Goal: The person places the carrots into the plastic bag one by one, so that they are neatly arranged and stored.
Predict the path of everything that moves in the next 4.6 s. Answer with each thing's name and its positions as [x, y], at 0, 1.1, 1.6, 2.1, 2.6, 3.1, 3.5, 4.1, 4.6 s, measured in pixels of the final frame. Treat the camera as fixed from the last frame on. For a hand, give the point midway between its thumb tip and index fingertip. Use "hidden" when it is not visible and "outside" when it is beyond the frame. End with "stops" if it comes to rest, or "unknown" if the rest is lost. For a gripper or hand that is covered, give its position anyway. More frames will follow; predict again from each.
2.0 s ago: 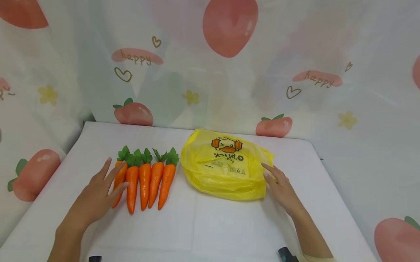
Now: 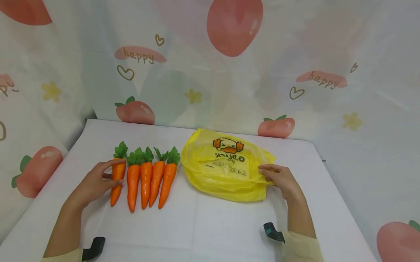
orange toy carrot with green leaves: [117, 179] [145, 157] [168, 152] [187, 148] [205, 150] [220, 154] [225, 156] [236, 158] [246, 162]
left hand: [133, 171] [154, 152] [174, 148] [188, 145] [205, 147] [220, 150] [229, 152] [242, 153] [254, 157]

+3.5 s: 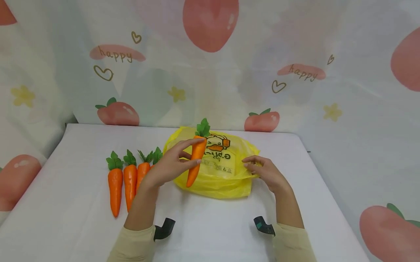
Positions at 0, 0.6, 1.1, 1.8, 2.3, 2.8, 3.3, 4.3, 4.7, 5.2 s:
orange toy carrot with green leaves: [196, 157] [210, 158] [223, 162] [227, 164] [230, 161] [232, 164] [232, 167] [233, 165] [233, 165] [229, 165]
left hand: [211, 150] [224, 151] [237, 154] [240, 157] [242, 153] [244, 157] [244, 160] [244, 161] [242, 159] [234, 152]

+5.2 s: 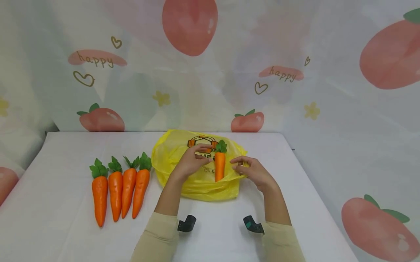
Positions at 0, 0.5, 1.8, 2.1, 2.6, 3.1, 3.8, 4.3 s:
left hand: [220, 153] [205, 149] [185, 162] [171, 167] [140, 171] [114, 175] [108, 180] [110, 184]

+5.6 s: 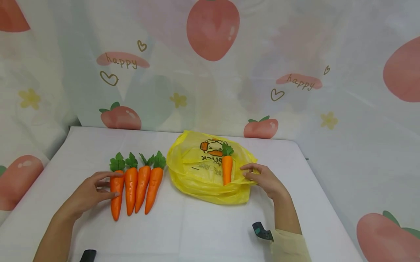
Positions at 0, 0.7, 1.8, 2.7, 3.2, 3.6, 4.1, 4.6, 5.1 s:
orange toy carrot with green leaves: [117, 192] [118, 184] [134, 173] [155, 164] [170, 162] [181, 159] [195, 163] [205, 166] [210, 164]
left hand: [130, 184] [131, 175] [148, 162] [170, 155] [183, 154] [193, 153] [208, 158] [217, 158] [223, 158]

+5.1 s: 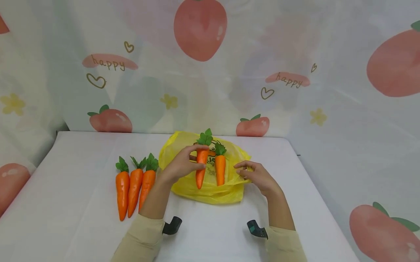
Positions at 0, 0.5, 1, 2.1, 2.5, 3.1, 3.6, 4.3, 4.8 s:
orange toy carrot with green leaves: [201, 165] [208, 167] [212, 168] [215, 170] [217, 172] stops
left hand: [215, 158] [222, 160] [225, 160] [228, 162] stops

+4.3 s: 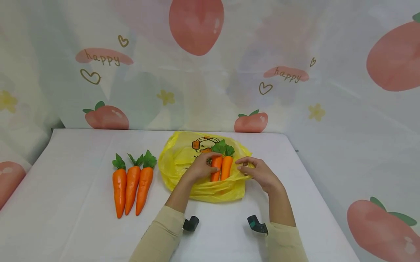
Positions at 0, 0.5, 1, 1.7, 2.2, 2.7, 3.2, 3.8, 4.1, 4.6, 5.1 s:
left hand: [228, 162] [228, 162] [224, 157] [217, 153] [212, 153] [209, 158] [200, 160] [190, 164] [181, 165] [162, 168] [142, 167]

